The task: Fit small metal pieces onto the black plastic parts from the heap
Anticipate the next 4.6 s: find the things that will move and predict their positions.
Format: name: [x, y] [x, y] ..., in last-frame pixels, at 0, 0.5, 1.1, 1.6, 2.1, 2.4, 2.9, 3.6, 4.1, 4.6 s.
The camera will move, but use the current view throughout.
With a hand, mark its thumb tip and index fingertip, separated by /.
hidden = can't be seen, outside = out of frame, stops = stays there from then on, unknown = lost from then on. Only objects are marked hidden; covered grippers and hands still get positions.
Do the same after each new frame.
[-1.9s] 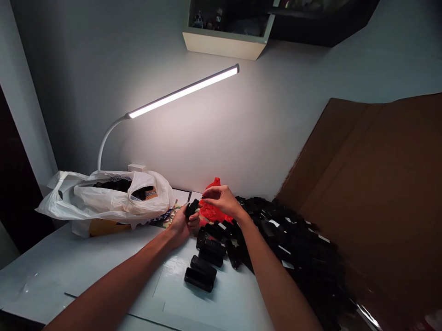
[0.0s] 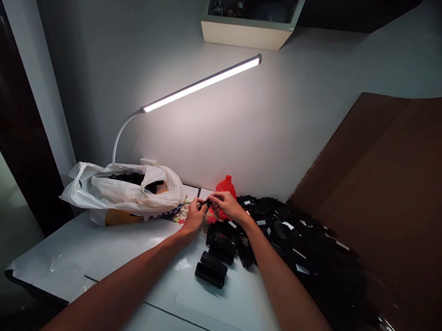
right hand: [207, 196]/[209, 204] [208, 198]/[209, 204] [209, 194]/[211, 201] [209, 192]/[210, 203] [204, 197]/[205, 207] [204, 197]/[209, 209] [210, 193]/[217, 208] [209, 196]/[219, 209] [209, 194]/[223, 206] [187, 286]/[195, 289]

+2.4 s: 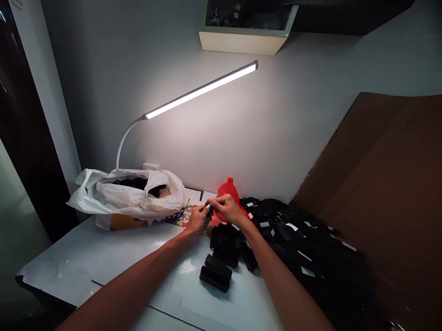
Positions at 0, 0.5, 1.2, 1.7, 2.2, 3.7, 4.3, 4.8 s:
small pale rectangular tab: hidden hidden hidden hidden hidden hidden [197, 258] [211, 218]
left hand: [214, 202]/[209, 211] [215, 204]/[211, 214] [217, 205]/[207, 215] [216, 205]/[206, 213] [205, 202]/[206, 215] [206, 203]/[211, 211] [208, 202]/[209, 215] [210, 205]/[211, 218]
right hand: [206, 200]/[212, 212] [213, 196]/[220, 211] [211, 199]/[222, 212] [211, 197]/[226, 209] [192, 290]/[201, 293] [179, 312]/[172, 296] [197, 256]/[193, 258] [213, 213]/[214, 215]

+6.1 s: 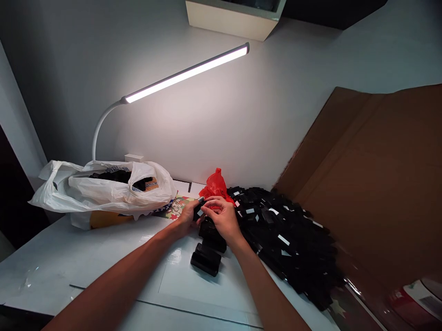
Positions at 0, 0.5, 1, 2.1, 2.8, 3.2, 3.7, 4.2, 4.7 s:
black plastic part: [199, 209] [199, 210] [200, 207] [180, 199] [187, 189] [190, 193] [195, 197] [199, 205] [196, 213]
small pale rectangular tab: [200, 212] [200, 213] [201, 207] [183, 199] hidden hidden hidden hidden hidden
small silver metal strip: hidden hidden hidden hidden [206, 198] [207, 194] [209, 193] [207, 201] [203, 210]
left hand: [204, 198]/[202, 209] [205, 200]/[203, 213] [203, 192]/[206, 208] [181, 193]/[185, 194] [188, 188]/[184, 192] [191, 193]/[193, 194] [198, 193]/[198, 192] [200, 200]/[206, 202] [198, 205]/[196, 213]
right hand: [200, 206]/[202, 207] [202, 206]/[203, 207] [209, 196]/[208, 198] [188, 222]/[188, 222] [203, 196]/[207, 198] [204, 192]/[210, 194] [206, 192]/[211, 191] [209, 202]/[207, 200] [203, 213]/[207, 211]

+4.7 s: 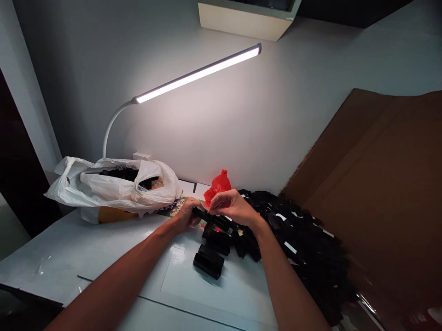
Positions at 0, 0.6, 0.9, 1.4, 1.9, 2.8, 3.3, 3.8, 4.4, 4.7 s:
black plastic part: [201, 213] [201, 212] [201, 212] [201, 209] [205, 201] [207, 205] [208, 204] [206, 202] [210, 205] [207, 208]
small silver metal strip: [209, 211] [211, 212] [209, 210] [206, 208] [208, 199] [210, 202] [210, 201] [207, 198] [211, 202] [209, 207]
left hand: [203, 205]/[201, 213] [203, 204]/[204, 213] [203, 205]/[205, 213] [203, 203]/[204, 212] [207, 197]/[207, 201] [214, 201]/[209, 207] [216, 200]/[206, 208] [212, 197]/[202, 206] [216, 199]/[202, 209] [215, 204]/[206, 214]
right hand: [208, 214]/[212, 212] [209, 214]/[213, 211] [210, 214]/[214, 210] [208, 210]/[208, 212] [208, 205]/[208, 197] [211, 205]/[207, 199] [209, 207]/[208, 202] [220, 189]/[217, 209] [215, 193]/[225, 209] [211, 198]/[224, 215]

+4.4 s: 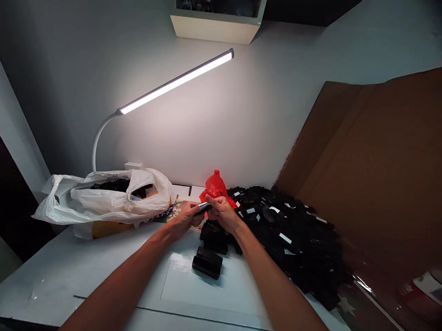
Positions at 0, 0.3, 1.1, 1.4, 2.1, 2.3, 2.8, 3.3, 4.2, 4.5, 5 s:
black plastic part: [203, 208] [201, 212] [196, 209] [206, 208] [256, 196] hidden hidden hidden hidden hidden hidden
black plastic part: hidden hidden hidden hidden [204, 231] [204, 231] [204, 231] [204, 231] [207, 223] [207, 221] [207, 218]
left hand: [208, 202]/[196, 213] [208, 206]/[201, 217] [197, 197]/[199, 207] [199, 197]/[200, 201] [197, 203]/[201, 204] [204, 213]/[208, 213] [202, 211]/[207, 213] [203, 210]/[205, 209] [211, 227]/[219, 224] [207, 225]/[215, 225] [209, 223]/[215, 224]
right hand: [207, 195]/[219, 210] [204, 201]/[218, 216] [201, 208]/[203, 207] [209, 203]/[208, 199] [251, 189]/[256, 189] [252, 193]/[257, 192] [253, 194]/[259, 197] [248, 185]/[244, 187] [239, 170]/[235, 187] [224, 193]/[224, 206] [212, 230]/[212, 239]

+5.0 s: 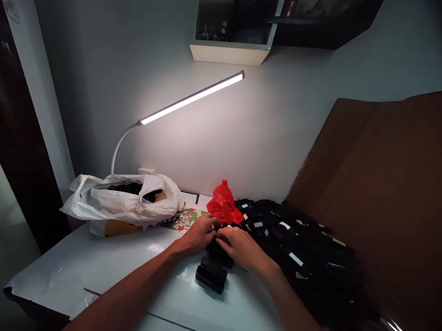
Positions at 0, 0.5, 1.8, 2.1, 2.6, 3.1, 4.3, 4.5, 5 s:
black plastic part: [215, 226] [210, 221] [208, 212] [201, 211] [201, 211] [203, 213] [210, 225] stops
small pale rectangular tab: hidden hidden hidden hidden hidden [316, 325] [213, 225] stops
left hand: [216, 232]/[222, 233] [209, 221]/[215, 221] [210, 204]/[207, 216] [201, 203]/[201, 211] [201, 201]/[202, 213] [203, 202]/[207, 211] [215, 213]/[207, 223] stops
right hand: [219, 239]/[219, 249] [221, 248]/[213, 238] [255, 269]/[250, 260] unknown

